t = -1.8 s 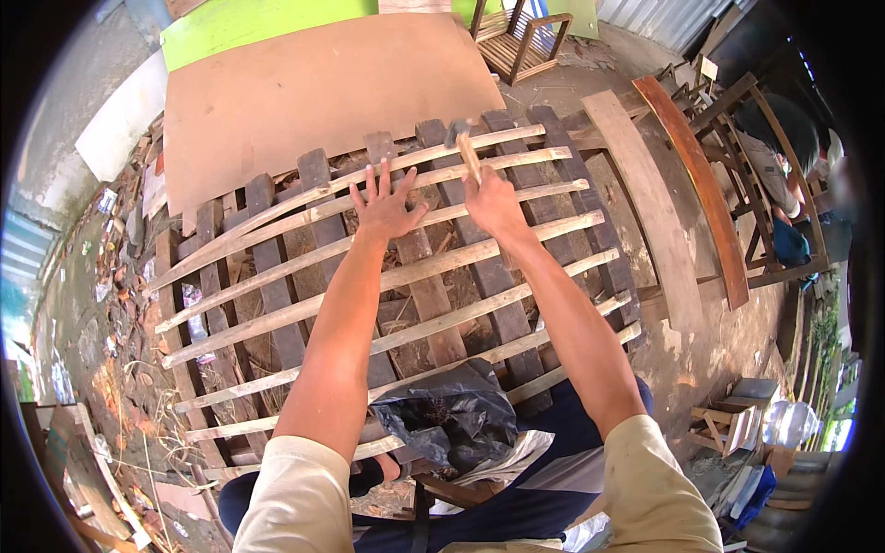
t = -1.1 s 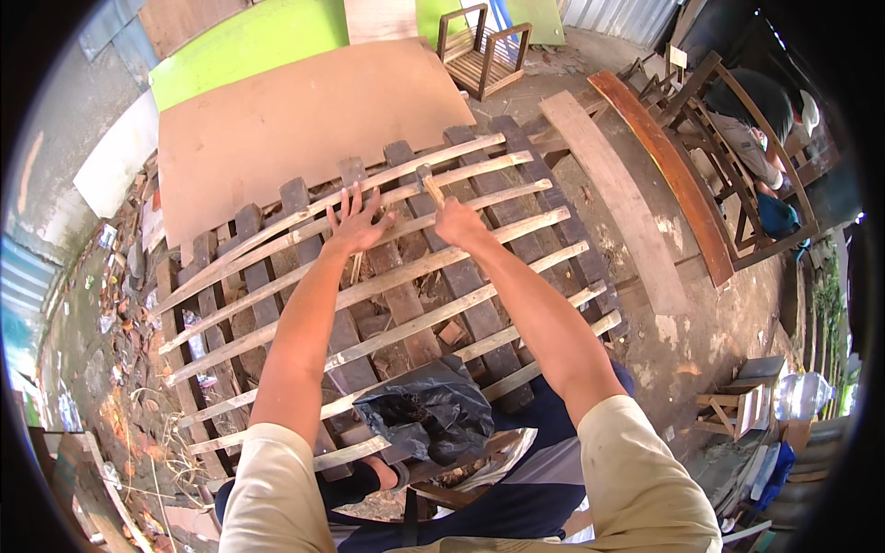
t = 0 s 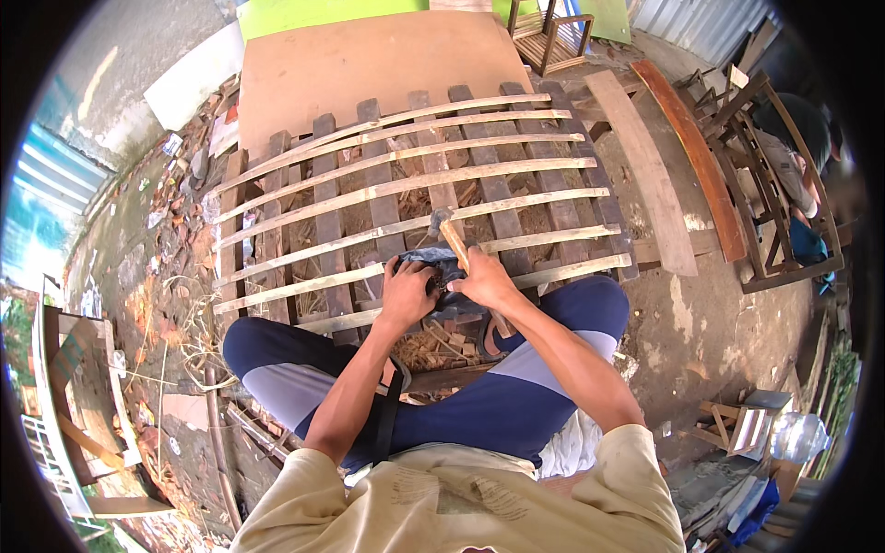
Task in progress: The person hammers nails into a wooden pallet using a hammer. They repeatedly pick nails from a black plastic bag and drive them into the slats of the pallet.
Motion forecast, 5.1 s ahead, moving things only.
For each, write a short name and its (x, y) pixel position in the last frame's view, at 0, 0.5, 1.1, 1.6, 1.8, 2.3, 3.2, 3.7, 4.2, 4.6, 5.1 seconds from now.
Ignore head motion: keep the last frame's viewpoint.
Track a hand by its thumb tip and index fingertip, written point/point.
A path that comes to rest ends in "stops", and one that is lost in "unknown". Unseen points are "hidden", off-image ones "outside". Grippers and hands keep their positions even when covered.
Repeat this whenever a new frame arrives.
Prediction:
claw hammer with wooden handle: (458, 249) (474, 244) (471, 244) (471, 244) (474, 243) (479, 239) (482, 234) (483, 230) (472, 223) (479, 209) (489, 214)
small metal nail: hidden hidden hidden hidden hidden hidden hidden (449, 250) (452, 241) (464, 215) (416, 114)
left hand: (435, 291)/(434, 276) (439, 284)/(443, 277) (448, 288)/(449, 282) (451, 290)/(453, 284) (445, 270)/(447, 266) (442, 290)/(444, 280) (447, 288)/(446, 284) (444, 252)/(445, 244) (441, 244)/(444, 243) (455, 230)/(460, 225) (417, 120)/(414, 118)
right hand: (451, 284)/(465, 267) (471, 275)/(479, 262) (470, 273)/(480, 262) (473, 273)/(481, 263) (470, 269)/(482, 260) (473, 266)/(486, 257) unknown

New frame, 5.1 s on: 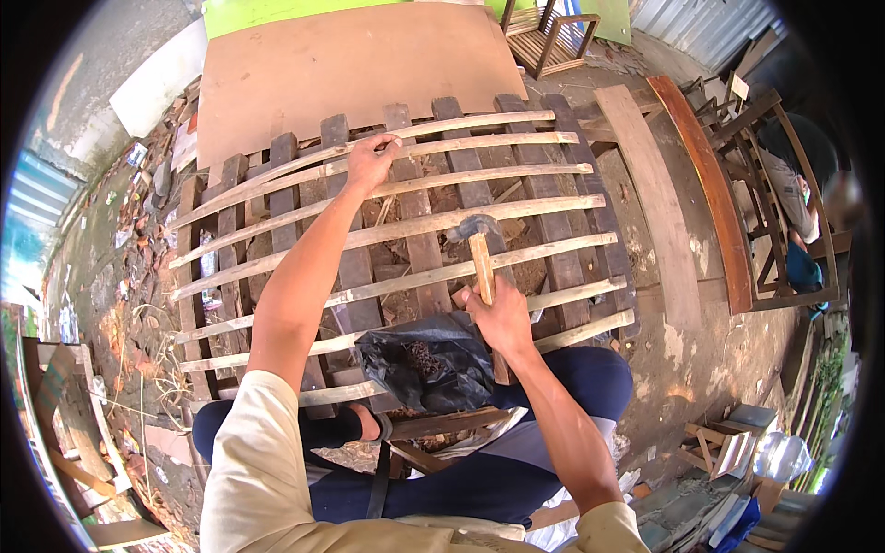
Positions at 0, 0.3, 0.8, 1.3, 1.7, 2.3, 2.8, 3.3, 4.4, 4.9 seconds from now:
claw hammer with wooden handle: (484, 274) (496, 271) (466, 157) (435, 140) (429, 145) (430, 147) (435, 122) (428, 152) (430, 125) (435, 142)
left hand: (399, 143)/(395, 139) (412, 150)/(407, 145) (412, 148)/(409, 145) (411, 150)/(409, 147) (412, 150)/(409, 148) (411, 151)/(410, 147) (391, 176)/(384, 151) (391, 177)/(388, 151) (383, 181)/(379, 153) (391, 179)/(386, 151)
right hand: (467, 294)/(482, 294) (477, 293)/(486, 296) (451, 170)/(469, 177) (426, 156)/(445, 160) (428, 160)/(445, 159) (428, 167)/(446, 164) (423, 137)/(441, 138) (429, 162)/(444, 160) (424, 148)/(441, 142) (430, 160)/(448, 161)

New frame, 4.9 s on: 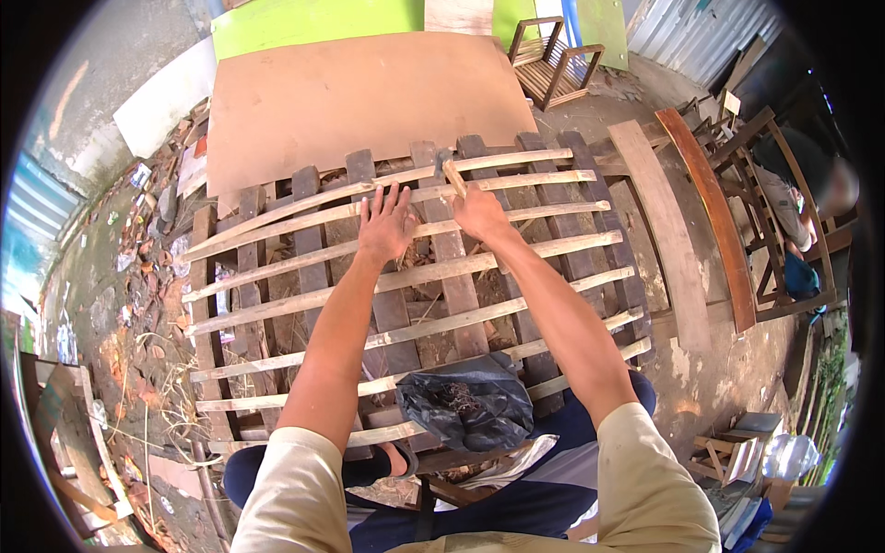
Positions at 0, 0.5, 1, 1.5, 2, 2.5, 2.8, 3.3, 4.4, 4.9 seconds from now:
claw hammer with wooden handle: (456, 180) (455, 183) (451, 181) (472, 200) (480, 364) (474, 345) (478, 343) (478, 344) (458, 350) (473, 343)
small metal nail: hidden hidden hidden hidden hidden hidden hidden hidden (443, 390) (315, 251)
right hand: (453, 199)/(469, 199) (453, 204)/(469, 204) (445, 204)/(459, 202) (474, 219)/(487, 228) (462, 398)/(471, 380) (469, 384)/(484, 362) (472, 382)/(488, 362) (471, 379)/(488, 360) (447, 391)/(460, 378) (459, 376)/(473, 369)

